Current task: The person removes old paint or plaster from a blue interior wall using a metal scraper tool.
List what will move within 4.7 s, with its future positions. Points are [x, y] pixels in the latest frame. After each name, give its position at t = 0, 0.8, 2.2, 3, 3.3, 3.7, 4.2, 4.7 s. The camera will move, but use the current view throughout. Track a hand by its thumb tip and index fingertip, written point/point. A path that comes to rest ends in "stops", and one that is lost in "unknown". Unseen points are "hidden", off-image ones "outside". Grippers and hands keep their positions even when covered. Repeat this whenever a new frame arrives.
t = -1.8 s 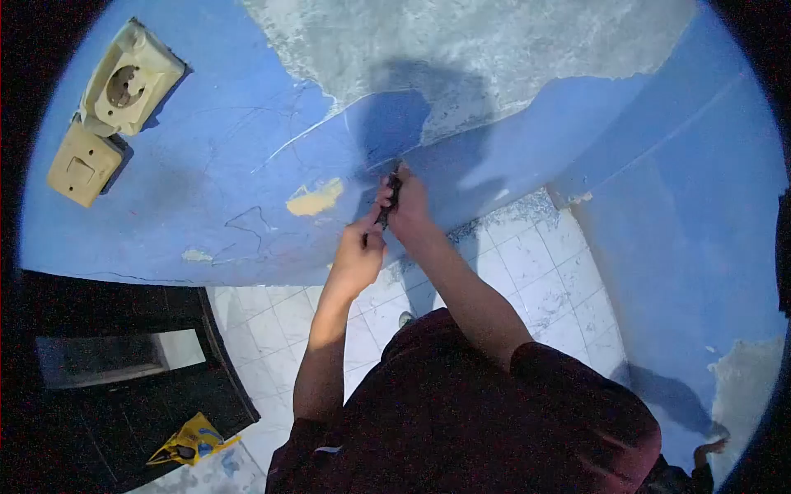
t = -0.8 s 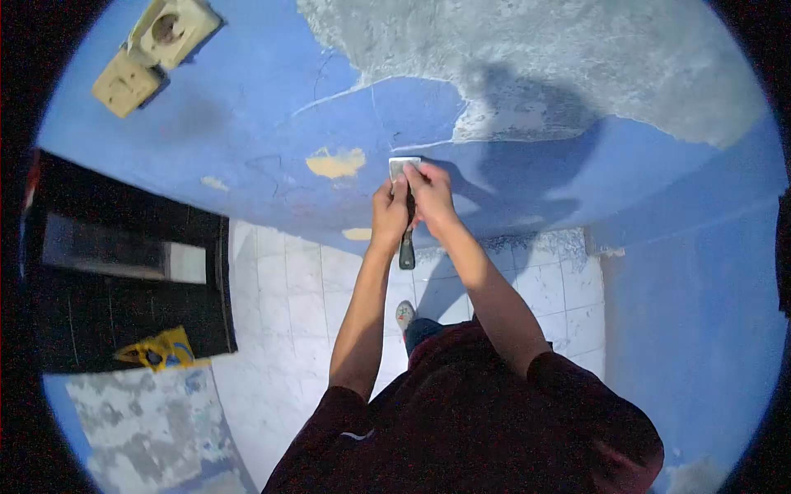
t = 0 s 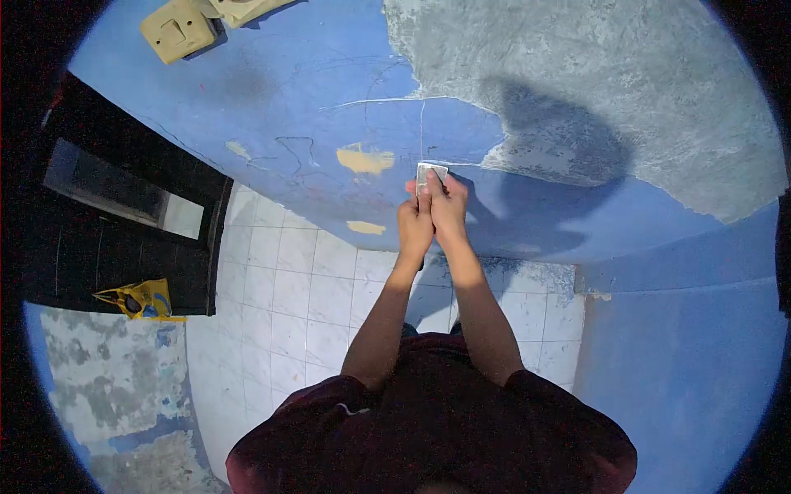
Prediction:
left hand: [426, 189]/[433, 210] [426, 184]/[438, 206] [428, 185]/[438, 201] [431, 183]/[435, 205] [430, 184]/[437, 204] [431, 181]/[440, 199] [424, 184]/[426, 197] [423, 184]/[426, 196]

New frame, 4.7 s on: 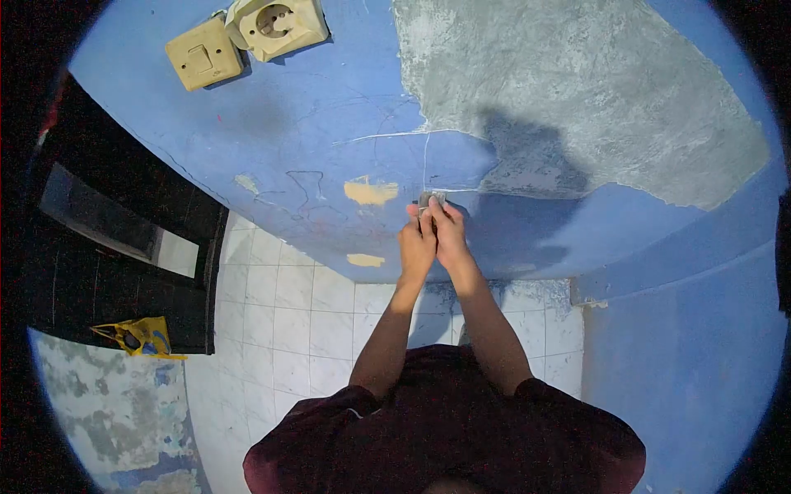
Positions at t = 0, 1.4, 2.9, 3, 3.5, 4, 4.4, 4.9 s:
metal scraper with black handle: [429, 219] [417, 216] [445, 223] [447, 225] [443, 222] [448, 223] [451, 225] [463, 224]
left hand: [427, 211]/[429, 223] [423, 215]/[417, 227] [446, 219]/[447, 237] [447, 220]/[449, 239] [441, 216]/[442, 241] [447, 216]/[451, 235] [452, 217]/[462, 236] [463, 216]/[471, 241]
right hand: [433, 198]/[421, 206] [434, 193]/[417, 199] [448, 197]/[437, 204] [450, 198]/[442, 208] [443, 196]/[432, 203] [446, 197]/[436, 202] [448, 199]/[438, 204] [463, 199]/[452, 202]

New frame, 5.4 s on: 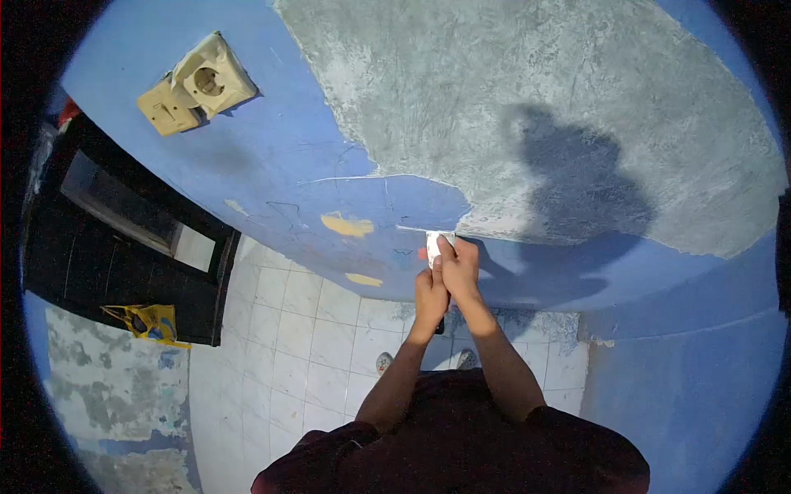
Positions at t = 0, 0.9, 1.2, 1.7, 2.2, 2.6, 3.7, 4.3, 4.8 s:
left hand: [436, 259]/[448, 282] [437, 257]/[448, 269] [434, 255]/[443, 279] [432, 257]/[444, 282] [434, 256]/[445, 281] [432, 254]/[442, 275] [431, 254]/[446, 279] [426, 256]/[436, 279] [427, 256]/[434, 274]

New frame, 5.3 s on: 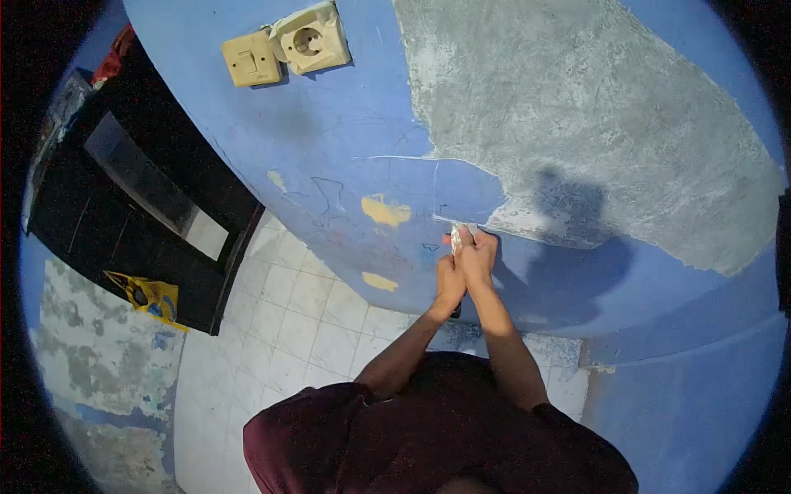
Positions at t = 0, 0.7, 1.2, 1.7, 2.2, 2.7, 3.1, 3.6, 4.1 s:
metal scraper with black handle: [460, 256] [464, 254] [468, 256] [465, 252] [447, 268] [439, 256] [441, 248] stops
small thin metal tool: hidden hidden hidden [524, 259] [493, 284] hidden hidden hidden hidden
left hand: [458, 245]/[464, 263] [458, 247]/[468, 264] [468, 248]/[480, 264] [455, 237]/[474, 264] [444, 255]/[451, 277] [440, 250]/[443, 251] [439, 243]/[444, 251] stops
right hand: [461, 230]/[453, 236] [459, 228]/[454, 234] [461, 228]/[459, 235] [511, 248]/[516, 257] [478, 279]/[483, 289] [444, 233]/[434, 237] [444, 227]/[431, 232] stops

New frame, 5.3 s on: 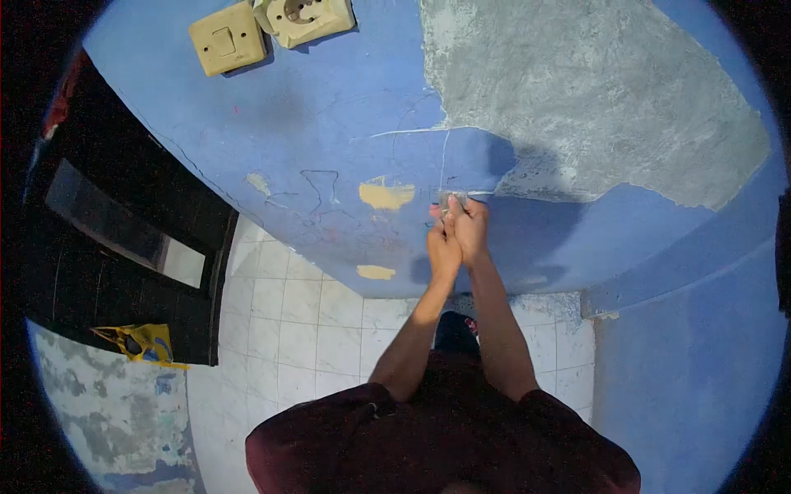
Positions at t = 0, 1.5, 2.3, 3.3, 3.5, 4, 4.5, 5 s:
metal scraper with black handle: [450, 220] [435, 219] [456, 228] [457, 221] [459, 221] [459, 222] [459, 222] [429, 211]
small thin metal tool: hidden [468, 263] hidden hidden hidden hidden hidden [483, 257]
left hand: [450, 216]/[456, 234] [437, 209]/[436, 220] [456, 224]/[458, 237] [462, 218]/[466, 225] [457, 216]/[460, 224] [462, 216]/[466, 225] [461, 216]/[469, 229] [438, 207]/[429, 212]
right hand: [452, 198]/[441, 203] [474, 237]/[461, 246] [462, 218]/[453, 220] [463, 198]/[453, 208] [459, 198]/[452, 207] [462, 200]/[456, 211] [464, 199]/[457, 206] [489, 234]/[478, 243]

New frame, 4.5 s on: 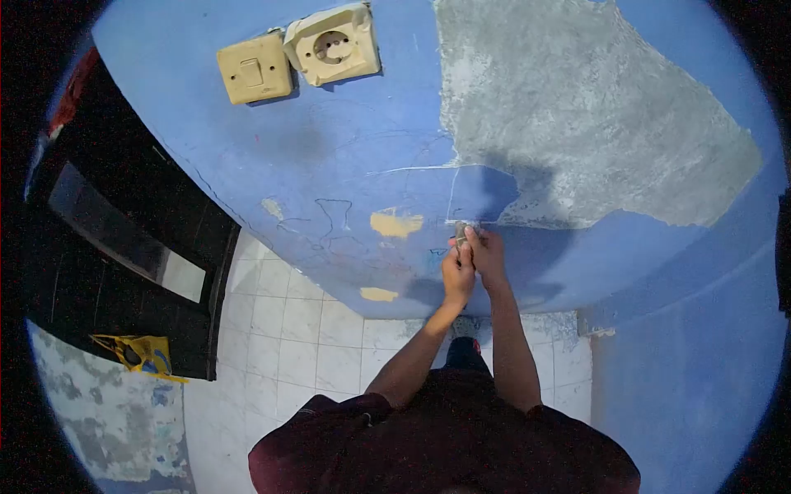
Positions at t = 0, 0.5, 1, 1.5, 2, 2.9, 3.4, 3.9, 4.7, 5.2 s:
metal scraper with black handle: [463, 249] [437, 240] [463, 256] [476, 252] [475, 249] [484, 254] [449, 243] [462, 243] [490, 255] [487, 252]
small thin metal tool: hidden [485, 281] [492, 257] hidden hidden hidden [510, 278] [503, 270] hidden hidden
left hand: [466, 244]/[472, 256] [445, 236]/[436, 241] [466, 251]/[465, 261] [481, 247]/[481, 258] [478, 243]/[481, 256] [482, 246]/[491, 257] [459, 236]/[447, 243] [468, 241]/[456, 249] [486, 246]/[497, 261] [484, 243]/[493, 254]
right hand: [469, 229]/[461, 234] [491, 260]/[480, 269] [486, 249]/[476, 250] [481, 230]/[469, 237] [482, 228]/[472, 238] [485, 231]/[481, 244] [504, 268]/[493, 275] [494, 262]/[485, 263] [490, 229]/[479, 238] [488, 227]/[482, 240]

